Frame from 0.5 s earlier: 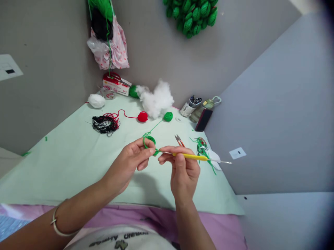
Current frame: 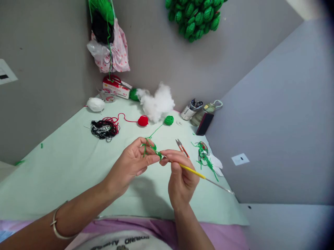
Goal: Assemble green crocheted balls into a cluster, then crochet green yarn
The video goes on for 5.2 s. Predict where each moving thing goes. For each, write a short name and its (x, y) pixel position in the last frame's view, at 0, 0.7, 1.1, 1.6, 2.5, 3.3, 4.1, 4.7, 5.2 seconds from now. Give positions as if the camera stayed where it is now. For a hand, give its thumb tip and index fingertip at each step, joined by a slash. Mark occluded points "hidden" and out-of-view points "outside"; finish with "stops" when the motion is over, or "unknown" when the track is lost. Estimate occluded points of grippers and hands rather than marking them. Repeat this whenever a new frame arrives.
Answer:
yellow-handled crochet hook: (192, 171) (166, 129) (169, 127) (160, 141) (187, 138) (185, 134) stops
small green crochet piece: (159, 156) (151, 129) (155, 128) (155, 130) (163, 132) (163, 131) (162, 130) stops
left hand: (163, 155)/(155, 146) (152, 125)/(150, 120) (156, 125)/(154, 120) (159, 126)/(156, 123) (166, 129)/(163, 123) (165, 129)/(165, 125) (163, 129)/(160, 123) (162, 129)/(160, 125) (162, 130)/(159, 131)
right hand: (174, 160)/(167, 158) (159, 128)/(155, 128) (162, 125)/(159, 126) (157, 134)/(156, 125) (178, 135)/(174, 133) (178, 132)/(173, 132) (176, 133)/(171, 132) (178, 133)/(174, 131) (175, 133)/(172, 131)

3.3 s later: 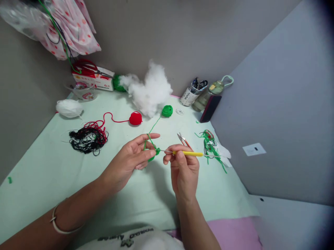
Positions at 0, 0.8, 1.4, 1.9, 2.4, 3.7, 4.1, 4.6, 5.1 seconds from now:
yellow-handled crochet hook: (189, 153) (188, 153) (189, 150) (188, 151) (184, 149) (180, 156) (186, 155) (183, 151) (182, 148)
small green crochet piece: (158, 151) (156, 146) (154, 146) (154, 146) (155, 148) (162, 161) (168, 158) (163, 151) (162, 149)
left hand: (159, 149)/(159, 137) (157, 145)/(154, 131) (156, 144)/(154, 134) (156, 145)/(153, 145) (157, 146)/(154, 148) (144, 139)/(146, 135) (161, 152)/(155, 161) (162, 151)/(159, 153) (162, 150)/(157, 153)
right hand: (178, 151)/(172, 150) (176, 148)/(169, 147) (179, 147)/(173, 145) (175, 148)/(170, 147) (175, 147)/(168, 147) (165, 158)/(168, 157) (171, 156)/(174, 155) (168, 150)/(167, 149) (169, 146)/(166, 146)

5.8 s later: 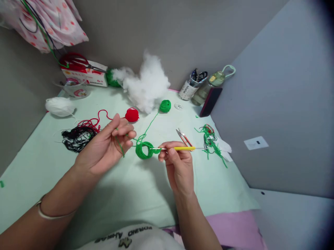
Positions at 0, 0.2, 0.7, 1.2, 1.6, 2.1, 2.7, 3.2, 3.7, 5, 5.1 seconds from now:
yellow-handled crochet hook: (181, 149) (182, 150) (182, 150) (180, 148) (178, 148) (177, 158) (188, 155) (189, 158) (162, 175) (178, 157) (177, 160)
small green crochet piece: (157, 151) (157, 156) (157, 146) (154, 144) (154, 145) (153, 146) (151, 147) (150, 146) (154, 145) (151, 149) (152, 149)
left hand: (123, 114)/(115, 133) (110, 104)/(121, 121) (155, 145)/(156, 129) (154, 145)/(156, 133) (153, 145)/(156, 129) (153, 145)/(152, 126) (151, 146)/(152, 129) (152, 145)/(155, 134) (154, 146)/(157, 135) (154, 148)/(158, 139) (153, 148)/(158, 139)
right hand: (169, 147)/(168, 148) (169, 151)/(168, 152) (166, 147)/(164, 145) (165, 145)/(163, 143) (165, 146)/(162, 144) (162, 149)/(156, 147) (171, 151)/(163, 149) (169, 153)/(162, 149) (158, 154)/(151, 147) (163, 152)/(156, 149) (161, 154)/(152, 148)

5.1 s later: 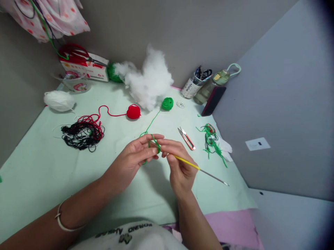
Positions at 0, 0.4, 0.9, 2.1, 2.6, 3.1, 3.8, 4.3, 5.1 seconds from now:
yellow-handled crochet hook: (187, 162) (187, 159) (186, 156) (186, 148) (162, 179) (189, 157) (187, 155) (188, 150) (189, 158)
left hand: (160, 148)/(164, 138) (158, 146)/(158, 135) (159, 147)/(156, 134) (159, 150)/(159, 133) (160, 148)/(158, 132) (159, 151)/(161, 138) (162, 152)/(163, 138) (158, 149)/(159, 137) (157, 149)/(160, 137)
right hand: (168, 154)/(161, 149) (170, 152)/(163, 146) (171, 150)/(163, 147) (177, 146)/(169, 148) (161, 161)/(151, 154) (171, 150)/(163, 148) (170, 150)/(165, 148) (177, 148)/(170, 147) (175, 152)/(167, 151)

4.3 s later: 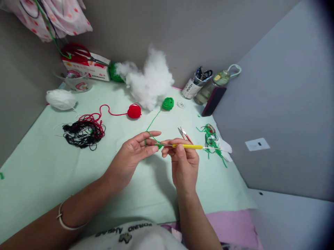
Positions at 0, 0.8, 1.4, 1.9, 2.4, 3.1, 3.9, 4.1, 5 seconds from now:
yellow-handled crochet hook: (188, 147) (189, 154) (193, 150) (190, 145) (195, 156) (195, 153) (194, 153) (194, 154) (191, 163)
right hand: (177, 144)/(170, 143) (176, 149)/(168, 147) (177, 147)/(170, 145) (181, 144)/(173, 144) (176, 152)/(169, 148) (180, 148)/(173, 146) (181, 149)/(173, 147) (179, 150)/(170, 146) (172, 154)/(163, 153)

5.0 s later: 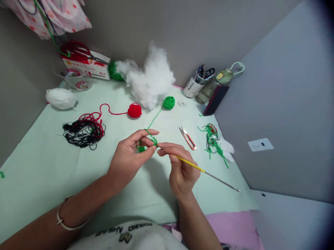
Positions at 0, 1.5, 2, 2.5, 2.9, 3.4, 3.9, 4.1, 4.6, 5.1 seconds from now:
yellow-handled crochet hook: (192, 165) (193, 143) (173, 179) (202, 153) (194, 148) (201, 157) (178, 183) (201, 153) (199, 151) (202, 156)
small green crochet piece: (156, 144) (159, 147) (162, 144) (158, 142) (163, 148) (159, 148) (163, 148) (161, 148) (158, 147) (156, 142)
loose coil of green yarn: (142, 148) hidden (149, 158) (149, 160) (149, 159) (148, 155) (154, 162) (152, 165) (148, 161) (150, 163)
left hand: (157, 146)/(158, 136) (162, 146)/(168, 136) (164, 145)/(165, 134) (163, 144)/(166, 135) (164, 148)/(165, 135) (161, 148)/(163, 134) (165, 149)/(167, 136) (162, 147)/(163, 131) (160, 148)/(160, 131) (159, 143)/(163, 135)
right hand: (171, 155)/(162, 153) (186, 141)/(178, 144) (168, 154)/(161, 146) (178, 148)/(171, 145) (178, 144)/(171, 143) (182, 152)/(172, 150) (168, 158)/(161, 152) (181, 149)/(173, 149) (183, 148)/(174, 148) (177, 150)/(171, 146)

